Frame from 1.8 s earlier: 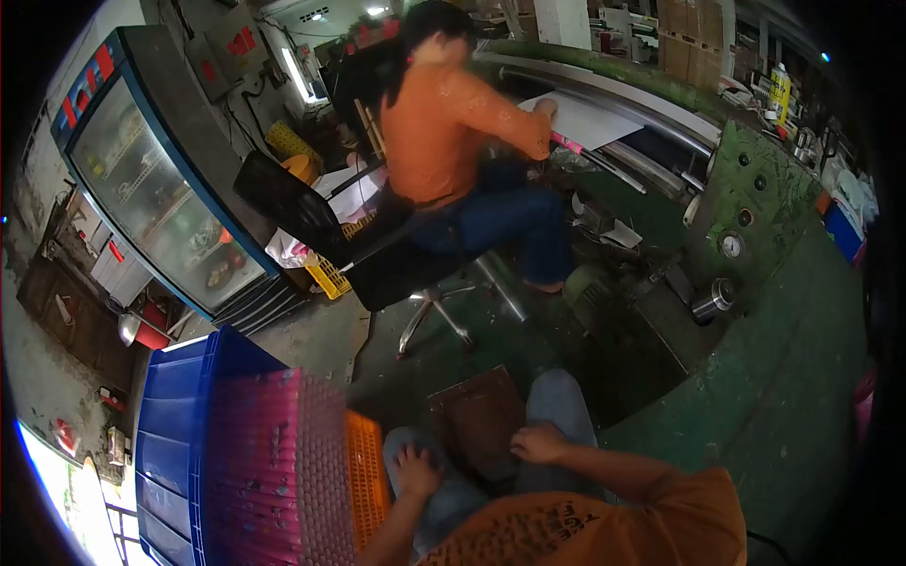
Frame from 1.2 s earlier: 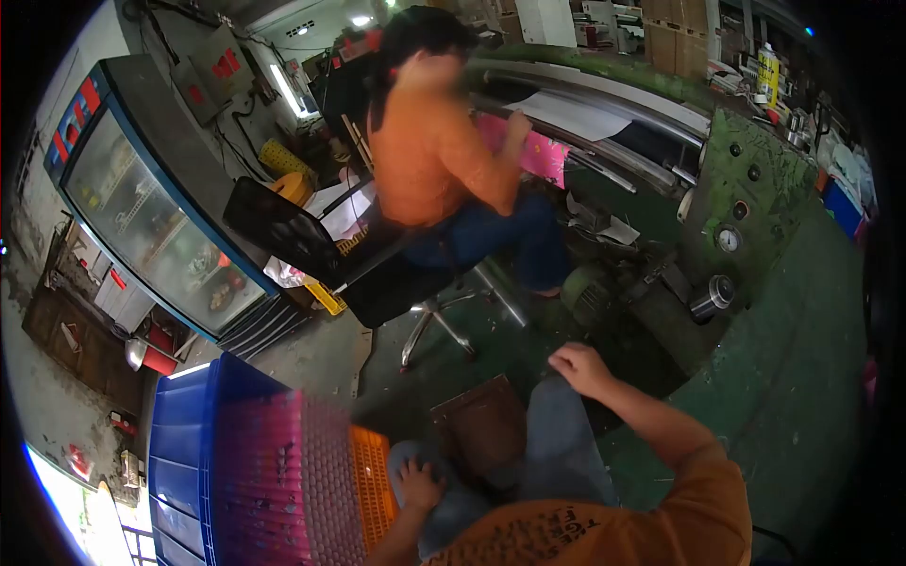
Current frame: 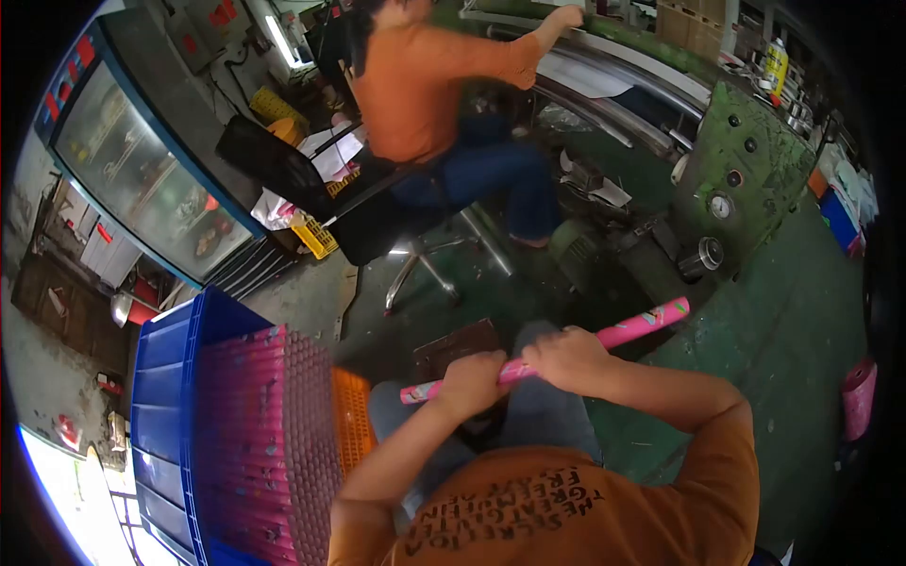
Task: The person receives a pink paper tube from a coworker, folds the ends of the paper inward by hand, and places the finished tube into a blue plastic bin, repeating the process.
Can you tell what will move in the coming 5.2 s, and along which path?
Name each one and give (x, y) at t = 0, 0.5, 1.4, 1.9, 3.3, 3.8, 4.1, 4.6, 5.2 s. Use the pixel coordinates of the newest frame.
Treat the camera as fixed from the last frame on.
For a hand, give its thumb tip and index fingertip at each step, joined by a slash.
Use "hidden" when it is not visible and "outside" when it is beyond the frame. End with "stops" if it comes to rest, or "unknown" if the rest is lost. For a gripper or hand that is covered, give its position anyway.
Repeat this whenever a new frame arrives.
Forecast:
pink patterned paper tube: (545, 359) (451, 372) (481, 341) (435, 356) (406, 390) (375, 388) (385, 381) (395, 382) (442, 379)
left hand: (512, 387)/(503, 360) (433, 381)/(422, 369) (465, 360)/(458, 352) (475, 349)/(468, 337) (468, 372)/(459, 354) (471, 376)/(462, 372) (474, 369)/(468, 368) (480, 364)/(475, 364) (485, 362)/(480, 359)
right hand: (537, 367)/(545, 355) (505, 385)/(504, 366) (529, 326)/(527, 319) (451, 366)/(444, 358) (379, 384)/(361, 346) (466, 373)/(441, 367) (421, 409)/(431, 404) (430, 402)/(431, 389) (481, 299)/(495, 307)

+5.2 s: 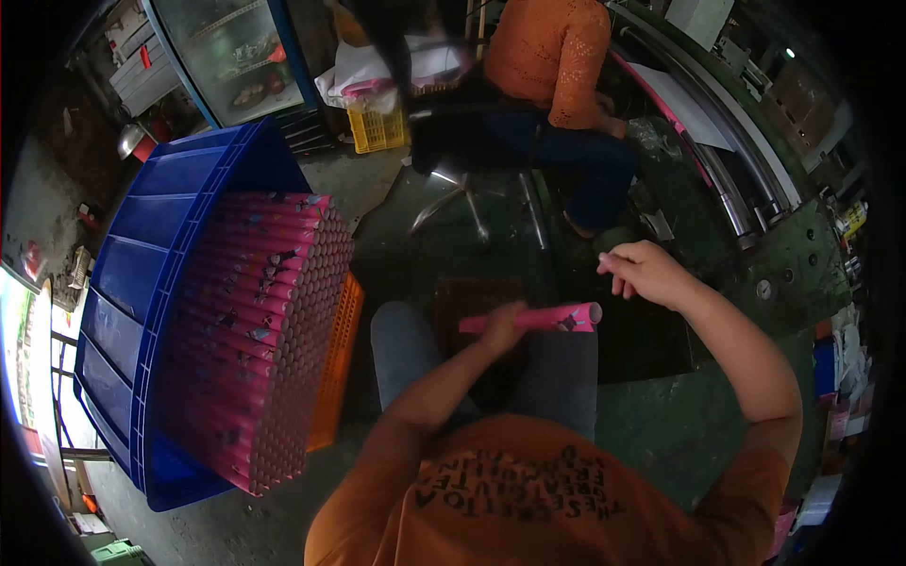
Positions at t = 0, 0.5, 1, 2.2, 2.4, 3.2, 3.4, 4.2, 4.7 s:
pink patterned paper tube: (524, 321) (408, 275) (235, 392) hidden hidden hidden hidden hidden hidden
pink patterned paper tube: hidden hidden hidden (678, 115) (678, 115) (776, 331) (751, 337) (538, 299) (535, 306)
left hand: (528, 321)/(524, 316) (445, 294)/(443, 286) (220, 361)/(220, 354) (262, 352)/(250, 335) (350, 343)/(336, 323) (515, 369)/(521, 355) (586, 350)/(601, 333) (508, 315)/(503, 298) (508, 312)/(505, 299)
right hand: (601, 259)/(600, 273) (512, 362)/(511, 340) (246, 379)/(241, 367) (478, 333)/(477, 323) (620, 282)/(621, 281) (767, 333)/(776, 332) (728, 352)/(738, 348) (546, 306)/(556, 292) (558, 325)/(558, 309)

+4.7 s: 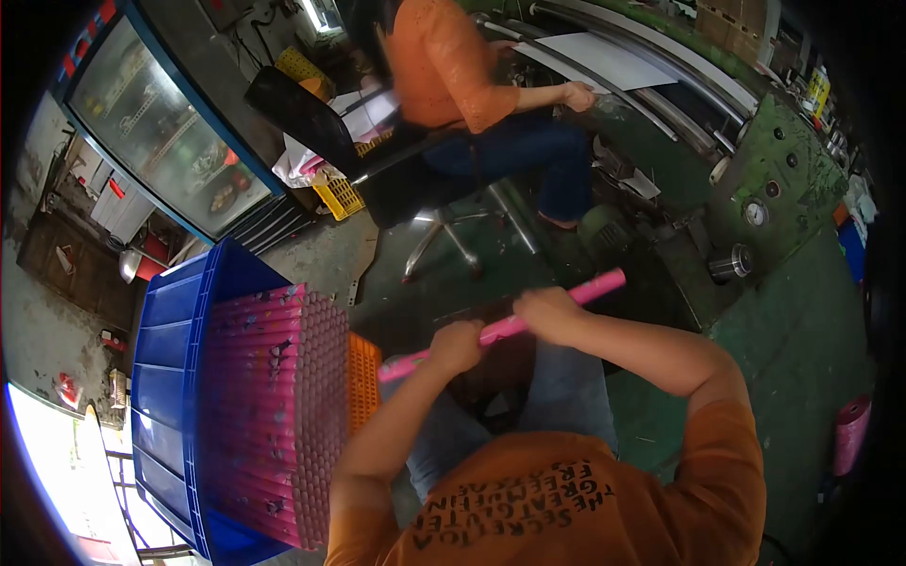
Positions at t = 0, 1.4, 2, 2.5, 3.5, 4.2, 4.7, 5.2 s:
pink patterned paper tube: (505, 328) (486, 339) (478, 348) (361, 352) (289, 459) hidden hidden hidden
left hand: (482, 341)/(476, 330) (500, 345)/(491, 336) (505, 353)/(505, 344) (362, 355)/(360, 350) (257, 442)/(249, 432) (289, 418)/(276, 405) (470, 350)/(459, 338) (472, 374)/(467, 358)
right hand: (531, 339)/(528, 324) (424, 314)/(409, 263) (460, 354)/(468, 330) (453, 403)/(434, 371) (299, 460)/(289, 456) (423, 413)/(423, 407) (527, 365)/(526, 361) (548, 361)/(553, 362)

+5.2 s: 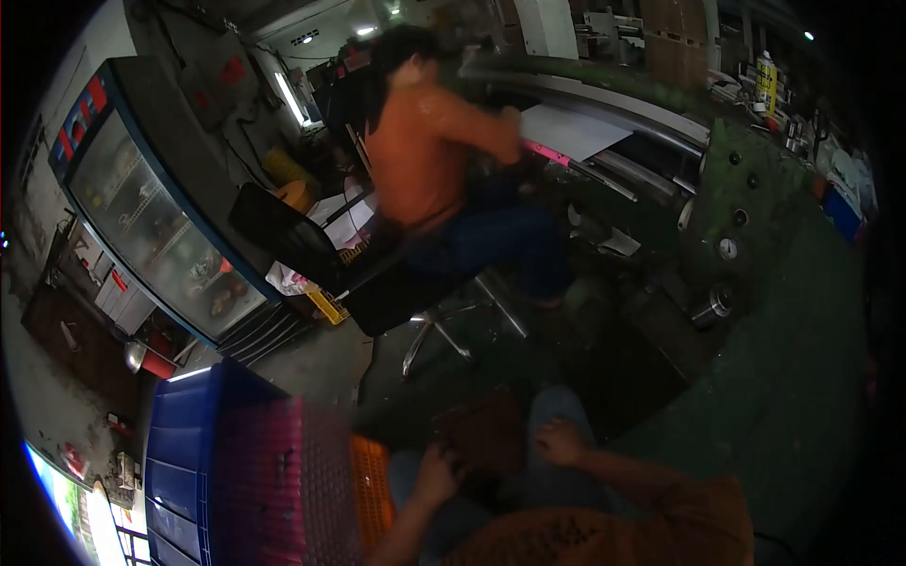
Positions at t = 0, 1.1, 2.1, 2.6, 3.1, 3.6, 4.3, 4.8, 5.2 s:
pink patterned paper tube: (535, 147) (535, 147) (720, 281) (542, 420) (496, 408) (511, 405) (485, 423) (477, 439) (490, 436)
left hand: (465, 469)/(459, 455) (442, 482)/(427, 468) (446, 483)/(437, 470) (522, 441)/(519, 420) (479, 436)/(470, 425) (498, 416)/(489, 410) (497, 426)/(488, 417) (499, 427)/(491, 418) (501, 430)/(497, 425)
right hand: (539, 446)/(545, 446) (535, 434)/(538, 433) (733, 293)/(743, 280) (568, 423)/(572, 408) (516, 395)/(520, 388) (532, 402)/(533, 396) (411, 427)/(385, 383) (408, 419)/(394, 389) (419, 431)/(412, 404)

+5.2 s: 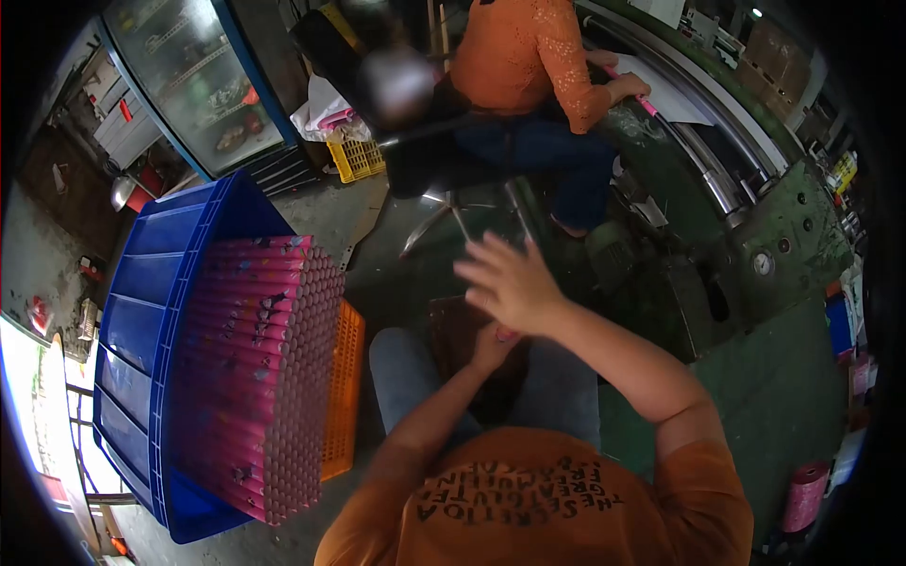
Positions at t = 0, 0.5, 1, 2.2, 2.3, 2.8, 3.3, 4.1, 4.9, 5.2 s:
pink patterned paper tube: (504, 334) (530, 344) (317, 346) (258, 415) (260, 413) hidden hidden hidden hidden hidden
pink patterned paper tube: hidden hidden hidden hidden hidden hidden (680, 93) (680, 93) (680, 93) (718, 213)
left hand: (520, 331)/(516, 324) (533, 349)/(534, 340) (326, 350)/(320, 343) (233, 392)/(232, 384) (233, 392)/(231, 382) (260, 381)/(248, 370) (473, 361)/(460, 339) (439, 371)/(422, 349) stops
right hand: (471, 297)/(469, 265) (577, 382)/(575, 375) (394, 391)/(381, 364) (276, 412)/(268, 406) (277, 411)/(269, 404) (415, 393)/(415, 386) (535, 363)/(534, 359) (540, 366)/(542, 364) (665, 240)/(668, 244) (720, 192)/(723, 199)

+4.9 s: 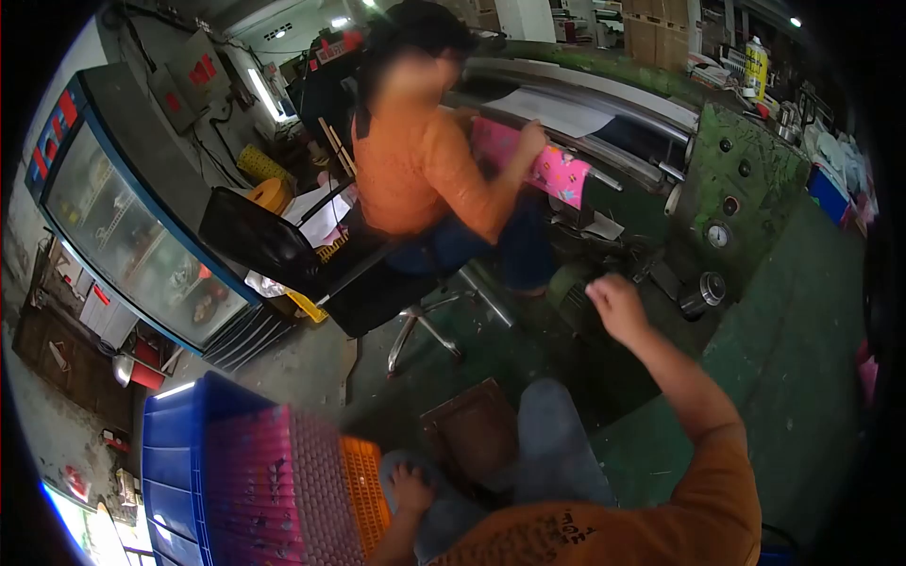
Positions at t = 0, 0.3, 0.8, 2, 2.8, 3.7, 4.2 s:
pink patterned paper tube: (531, 157) (641, 226) (747, 304) (488, 438) (441, 452) (443, 479) (294, 523)
left hand: (435, 482)/(419, 469) (435, 483)/(419, 470) (444, 476)/(437, 460) (478, 430)/(470, 417) (486, 427)/(477, 416) (503, 435)/(496, 432) (322, 495)/(316, 485)
right hand: (590, 293)/(595, 294) (641, 191)/(649, 194) (752, 323)/(762, 311) (513, 421)/(513, 408) (457, 431)/(444, 415) (508, 458)/(515, 444) (385, 514)/(369, 494)

